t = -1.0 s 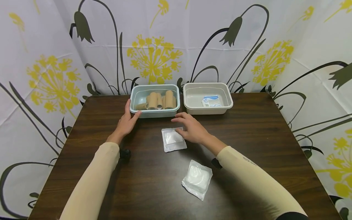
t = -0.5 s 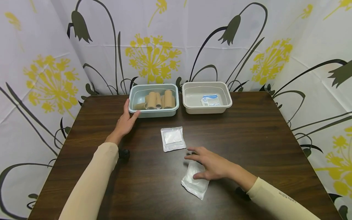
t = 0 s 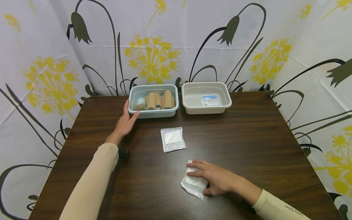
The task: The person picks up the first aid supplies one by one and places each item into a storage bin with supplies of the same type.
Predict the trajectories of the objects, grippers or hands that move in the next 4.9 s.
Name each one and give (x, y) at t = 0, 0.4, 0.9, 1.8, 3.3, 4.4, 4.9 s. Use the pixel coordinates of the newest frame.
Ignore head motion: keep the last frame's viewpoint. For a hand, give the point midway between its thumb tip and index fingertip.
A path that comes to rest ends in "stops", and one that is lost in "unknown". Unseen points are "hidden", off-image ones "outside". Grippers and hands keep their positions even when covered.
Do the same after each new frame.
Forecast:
white gauze packet: (195, 179) (195, 180) (196, 176) (197, 129) (200, 96) (197, 102) (197, 102)
right hand: (188, 182) (188, 183) (190, 178) (191, 132) (192, 97) (166, 127) (165, 143)

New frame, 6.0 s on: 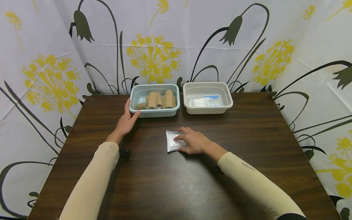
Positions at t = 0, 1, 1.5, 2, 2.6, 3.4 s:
flat white gauze packet: (177, 141) (176, 150) (188, 125) (203, 107) (211, 97) (213, 100)
right hand: (170, 144) (171, 153) (182, 130) (197, 112) (204, 102) (207, 103)

